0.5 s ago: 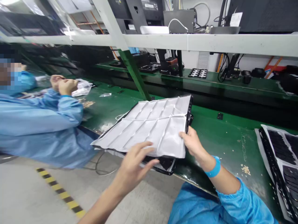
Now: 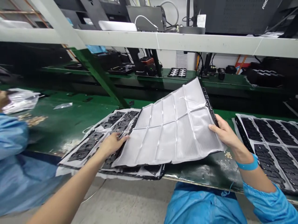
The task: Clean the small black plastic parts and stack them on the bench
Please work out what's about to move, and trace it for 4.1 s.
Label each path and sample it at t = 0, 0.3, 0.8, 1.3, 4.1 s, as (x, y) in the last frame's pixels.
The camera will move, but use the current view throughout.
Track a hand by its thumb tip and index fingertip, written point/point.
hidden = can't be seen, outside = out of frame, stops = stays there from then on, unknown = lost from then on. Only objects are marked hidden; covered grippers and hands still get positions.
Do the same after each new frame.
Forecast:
empty black tray with white liner: (170, 129) (184, 121) (206, 117) (222, 99) (138, 132)
left hand: (128, 135)/(123, 136) (140, 124)/(137, 122) (163, 116)/(162, 116) (172, 107)/(173, 108) unknown
right hand: (207, 125)/(206, 118) (217, 118)/(216, 111) (243, 119)/(242, 111) (275, 107)/(278, 95) (277, 160)/(283, 155)

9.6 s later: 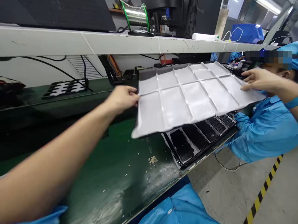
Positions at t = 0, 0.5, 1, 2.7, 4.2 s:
empty black tray with white liner: (191, 95) (196, 126) (199, 127) (195, 124) (195, 124)
left hand: (139, 100)/(138, 93) (164, 134)/(161, 127) (168, 139)/(166, 133) (151, 109)/(154, 112) (100, 147)/(96, 140)
right hand: (239, 86)/(242, 79) (219, 105)/(220, 104) (221, 111)/(221, 109) (236, 117)/(240, 115) (154, 165)/(158, 147)

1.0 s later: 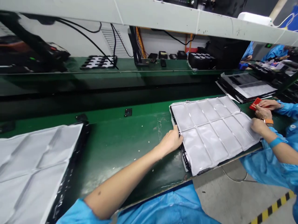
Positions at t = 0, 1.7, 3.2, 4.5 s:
left hand: (180, 135)/(179, 129) (169, 100)/(170, 103) (117, 125)/(115, 118) (159, 146)/(163, 133)
right hand: (244, 119)/(245, 116) (265, 133)/(271, 131) (161, 158)/(169, 141) (165, 150)/(171, 135)

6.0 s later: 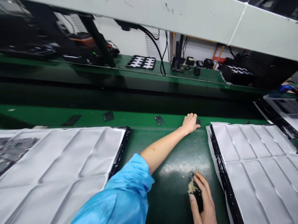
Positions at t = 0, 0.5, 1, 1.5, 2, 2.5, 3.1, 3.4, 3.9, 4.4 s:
small black plastic part: (109, 116) (122, 114) (133, 113) outside (199, 197) (195, 181) (189, 179) (187, 184) (188, 190) (190, 190)
left hand: (197, 123)/(195, 117) (117, 115)/(111, 113) (144, 120)/(143, 121) (175, 188)/(192, 175) (189, 190)/(187, 207) (190, 186)/(187, 205) (186, 182)/(183, 200) (184, 186)/(183, 203) (184, 180)/(182, 198) (183, 179)/(180, 196)

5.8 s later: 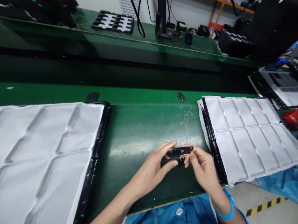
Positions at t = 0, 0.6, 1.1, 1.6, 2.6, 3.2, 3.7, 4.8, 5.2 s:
small black plastic part: (181, 151) (184, 151) (185, 155) (184, 159) (181, 162) (179, 164) (177, 165) (166, 156) (145, 115)
small black plastic part: (93, 97) (93, 97) (93, 97) (93, 97) (93, 97) (93, 97) (93, 97) (93, 97) (132, 98)
left hand: (176, 158)/(179, 146) (183, 152)/(185, 158) (182, 156)/(180, 170) (180, 160)/(180, 169) (175, 159)/(176, 173) (172, 157)/(168, 170) (174, 159)/(169, 172) (161, 151)/(159, 160) (139, 105)/(134, 104)
right hand: (189, 151)/(183, 155) (192, 151)/(188, 146) (192, 151)/(187, 152) (191, 154)/(186, 156) (188, 157)/(185, 157) (185, 162)/(182, 159) (184, 161)/(180, 158) (176, 158)/(175, 150) (177, 160)/(173, 160)

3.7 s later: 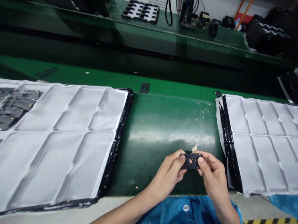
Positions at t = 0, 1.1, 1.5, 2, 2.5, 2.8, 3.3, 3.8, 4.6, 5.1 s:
small black plastic part: (191, 161) (180, 150) (163, 106) stops
small black plastic part: (145, 88) (145, 88) (154, 88) (179, 94) (250, 168) (250, 163) (236, 154) (233, 153) (233, 156) (233, 156)
left hand: (190, 155)/(183, 166) (177, 144)/(174, 152) (158, 96)/(154, 94) (176, 100)/(176, 99) (204, 156)/(201, 163) (202, 157)/(199, 164) (203, 155)/(197, 160) (201, 150)/(199, 158) (199, 143)/(194, 158) (198, 146)/(197, 159)
right hand: (198, 158)/(193, 154) (191, 154)/(188, 145) (190, 156)/(186, 155) (199, 152)/(195, 145) (212, 154)/(204, 150) (210, 153)/(204, 153) (209, 154)/(201, 150) (208, 152)/(202, 149) (204, 154)/(199, 164) (205, 154)/(200, 164)

